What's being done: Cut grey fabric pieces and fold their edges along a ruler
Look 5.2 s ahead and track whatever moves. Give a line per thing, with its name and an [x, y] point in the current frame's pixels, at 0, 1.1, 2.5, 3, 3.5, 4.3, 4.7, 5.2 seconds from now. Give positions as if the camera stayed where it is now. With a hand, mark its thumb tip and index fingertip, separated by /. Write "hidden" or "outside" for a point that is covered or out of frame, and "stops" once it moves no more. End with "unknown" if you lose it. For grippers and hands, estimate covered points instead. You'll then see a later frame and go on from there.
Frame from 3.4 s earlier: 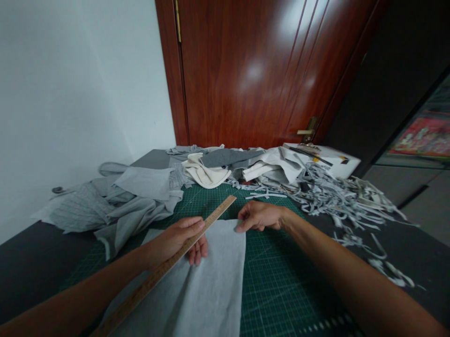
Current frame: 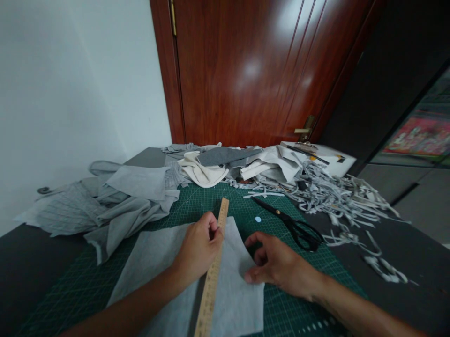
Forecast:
left hand: [220, 228]/[216, 233] [239, 230]/[240, 217] [234, 236]/[237, 229] [240, 224]/[245, 206] [224, 247]/[234, 225] [223, 250]/[236, 252] stops
right hand: [245, 286]/[245, 252] [250, 282]/[255, 280] [250, 276]/[252, 269] [260, 280]/[264, 278] [248, 226]/[246, 227] [234, 231]/[237, 228] [233, 231]/[233, 227] [234, 229]/[238, 222]

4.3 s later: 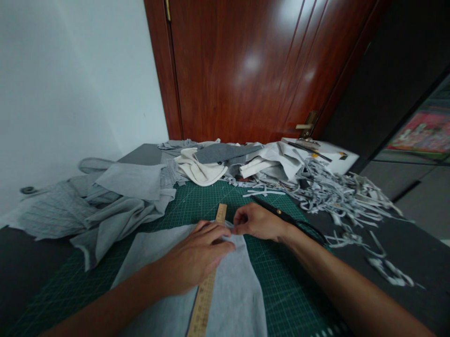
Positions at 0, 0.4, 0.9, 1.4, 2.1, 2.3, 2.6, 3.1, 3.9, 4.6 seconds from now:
left hand: [221, 254]/[235, 255] [221, 255]/[233, 256] [222, 255]/[232, 256] [223, 254]/[234, 256] [248, 266]/[247, 251] [246, 267]/[248, 245] [246, 267]/[249, 244] [246, 267]/[248, 248] [253, 275]/[249, 243] [265, 306]/[249, 236]
right hand: [233, 233]/[236, 230] [232, 233]/[232, 228] [233, 231]/[237, 223] [240, 228]/[247, 228] [251, 254]/[254, 247] [268, 318]/[254, 272] [264, 301]/[254, 303] [247, 290]/[246, 262] [249, 253]/[255, 228] [246, 233]/[244, 223]

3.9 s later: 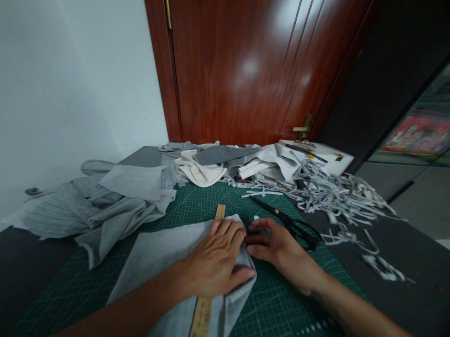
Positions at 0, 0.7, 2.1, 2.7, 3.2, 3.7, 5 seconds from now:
wooden ruler: [210, 271] [210, 271] [208, 269] [209, 269] [210, 271] [211, 272] [231, 270]
left hand: [251, 271]/[248, 241] [263, 300]/[248, 234] [220, 332]/[230, 243] outside/[224, 242] outside/[224, 252] outside/[224, 254] [239, 323]/[237, 230]
right hand: [247, 249]/[253, 227] [245, 232]/[242, 222] [258, 318]/[237, 235] [249, 321]/[239, 312] [258, 313]/[246, 306] [267, 314]/[254, 309] [261, 333]/[253, 327]

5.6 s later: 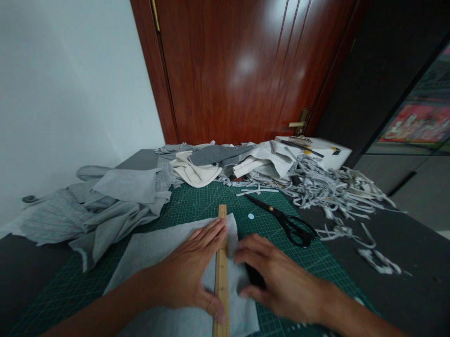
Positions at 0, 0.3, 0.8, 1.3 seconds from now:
wooden ruler: [221, 270] [222, 268] [227, 265] [230, 266]
left hand: [225, 322]/[230, 229] [228, 325]/[229, 228] [239, 319]/[233, 225] [244, 323]/[235, 226]
right hand: [244, 297]/[232, 266] [245, 310]/[226, 228] [245, 313]/[229, 223] [245, 313]/[229, 222]

